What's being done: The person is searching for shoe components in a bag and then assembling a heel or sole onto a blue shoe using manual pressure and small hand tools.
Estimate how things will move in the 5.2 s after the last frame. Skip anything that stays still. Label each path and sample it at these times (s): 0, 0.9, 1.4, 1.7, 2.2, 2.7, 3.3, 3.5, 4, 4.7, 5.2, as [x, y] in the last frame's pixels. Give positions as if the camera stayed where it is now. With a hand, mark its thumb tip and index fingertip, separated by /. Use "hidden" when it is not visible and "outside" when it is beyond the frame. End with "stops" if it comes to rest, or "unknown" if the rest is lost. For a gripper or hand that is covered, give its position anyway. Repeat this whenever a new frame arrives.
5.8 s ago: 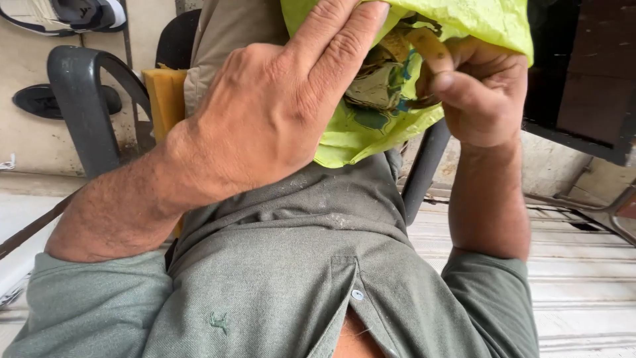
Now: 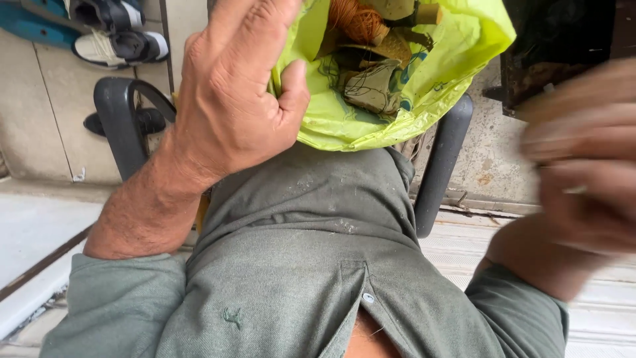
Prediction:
lime green plastic bag: [393, 70] [346, 30] [348, 46] [372, 23] [525, 14] [527, 73] hidden hidden hidden hidden hidden
red tool drawer: hidden hidden hidden hidden hidden [566, 99] [602, 67] [569, 69] [542, 79] [599, 51] [599, 51]
left hand: [286, 63]/outside [349, 80]/[335, 8] [327, 107]/outside [341, 72]/[340, 2] unknown
right hand: [503, 175]/[502, 174] [357, 85]/[374, 69] [364, 13]/outside [354, 95]/outside [535, 75]/[580, 32] [546, 101]/[554, 98] [564, 71]/[576, 73] [525, 80]/[537, 80] [489, 97]/[496, 96] [578, 133]/[584, 130] [557, 36]/[579, 35]

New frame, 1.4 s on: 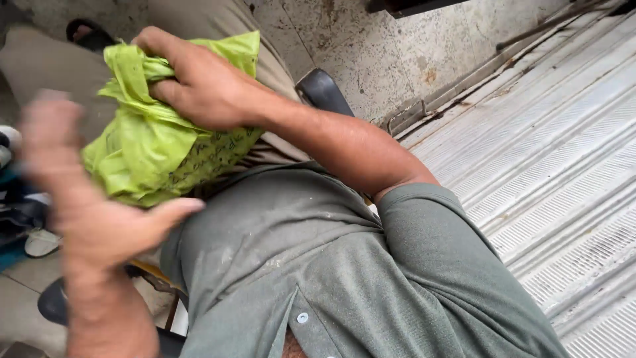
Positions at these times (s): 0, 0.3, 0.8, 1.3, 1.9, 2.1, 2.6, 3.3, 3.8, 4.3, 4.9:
lime green plastic bag: [169, 129] [178, 88] outside outside hidden hidden hidden hidden hidden hidden hidden
left hand: [192, 194]/[108, 105] [192, 143]/[142, 88] unknown
right hand: [155, 96]/[131, 66] [218, 152]/[123, 95] [345, 21]/outside outside outside outside [361, 26]/[366, 21] [437, 22]/[439, 16] outside outside outside

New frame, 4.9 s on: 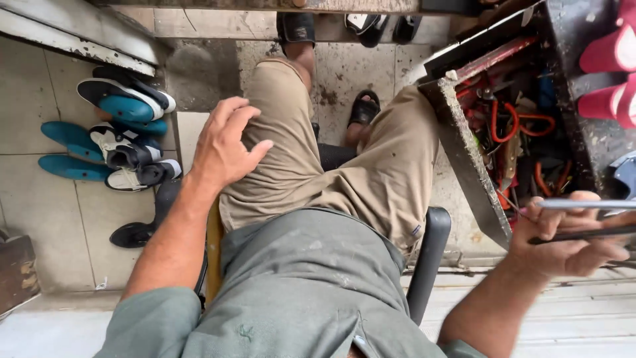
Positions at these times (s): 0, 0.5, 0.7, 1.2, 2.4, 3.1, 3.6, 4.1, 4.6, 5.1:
metal pincers: [591, 219] [617, 208] [598, 225] [380, 228] [379, 234] stops
blue shoe last with tan sole piece: hidden outside outside hidden [395, 122] [400, 152] [398, 146] [387, 149] [381, 153] [374, 154]
left hand: [269, 144]/[256, 113] [313, 115]/[309, 82] [343, 99]/[344, 69] [360, 132]/[365, 110] [362, 139]/[370, 129] [366, 173]/[360, 154] [362, 173]/[356, 155] [363, 184]/[364, 147] [371, 177]/[365, 144] [369, 172]/[363, 144]
right hand: [578, 222]/outside [547, 223]/[576, 224] [520, 240]/[548, 230] [402, 264]/[397, 248] [435, 187]/[445, 179] [470, 101]/[465, 94] [484, 108]/[486, 110] [493, 139]/[483, 118] [525, 163]/[533, 154] unknown

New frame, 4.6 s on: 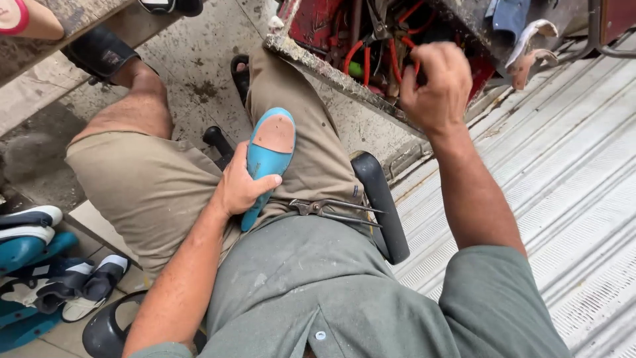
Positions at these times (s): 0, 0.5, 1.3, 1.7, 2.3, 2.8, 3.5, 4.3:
red tool drawer: [378, 55] [378, 55] [378, 55] [399, 91] [387, 111] [367, 80] stops
blue shoe last with tan sole piece: [268, 161] [264, 165] [267, 163] [260, 172] [254, 174] [255, 171] [254, 183] [271, 204]
left hand: [281, 178]/[257, 143] [276, 175]/[256, 143] [277, 179]/[259, 154] [272, 183]/[254, 156] [266, 186]/[245, 159] [266, 185]/[246, 160] [261, 192]/[245, 168] [271, 216]/[256, 180]

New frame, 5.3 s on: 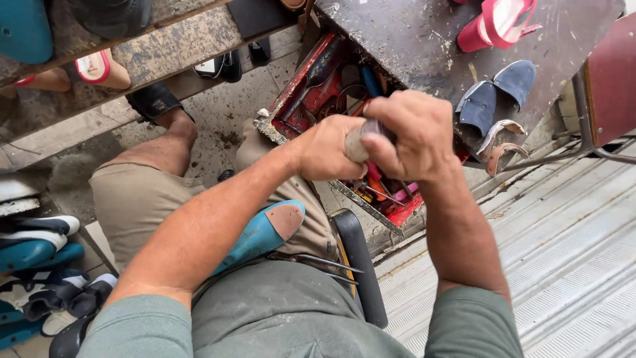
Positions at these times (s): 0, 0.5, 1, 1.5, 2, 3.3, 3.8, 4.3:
small whitish bottle: [360, 144] [360, 61] [373, 14] [398, 6] [399, 8] outside hidden hidden
small purple bottle cap: [374, 132] [410, 39] [429, 36] [429, 36] [429, 36] [429, 36] [438, 36] hidden
left hand: [357, 165]/[365, 156] [360, 89]/[356, 61] [385, 43]/[373, 14] [272, 132]/[265, 98] [234, 160]/[229, 137] [235, 166]/[234, 145] [230, 164]/[234, 145] [233, 196]/[226, 182]
right hand: [365, 142]/[363, 115] [399, 56]/[404, 19] [365, 54]/outside [418, 39]/outside [440, 28]/outside outside [417, 24]/[435, 17] [348, 169]/[359, 181]

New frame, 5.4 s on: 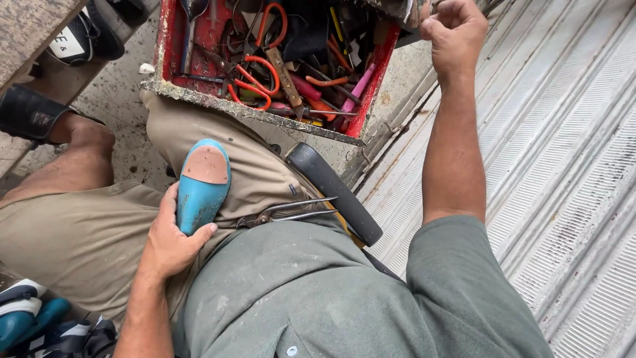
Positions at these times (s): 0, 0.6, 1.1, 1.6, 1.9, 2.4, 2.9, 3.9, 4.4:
blue shoe last with tan sole piece: [202, 191] [199, 198] [199, 198] [195, 194] [197, 194] [187, 204] [193, 213] [192, 198] [194, 191]
curved tan leather strip: [425, 12] [246, 109] [208, 130] [206, 131] [207, 132] [202, 139] [208, 150] [199, 125] [197, 117]
left hand: [212, 228]/[177, 183] [205, 165]/[172, 136] [189, 143]/[189, 135] [179, 154]/[182, 143] [183, 152]/[188, 143] [202, 157]/[192, 139] [211, 166]/[198, 156] [196, 156]/[177, 136] [183, 134]/[183, 117]
right hand: [424, 23]/[436, 11] [275, 132]/[283, 117] [225, 146]/[228, 133] [225, 148]/[223, 128] [223, 147]/[215, 126] [216, 150]/[209, 129] [218, 164]/[215, 146] [218, 125]/[205, 114] [208, 117]/[202, 110]

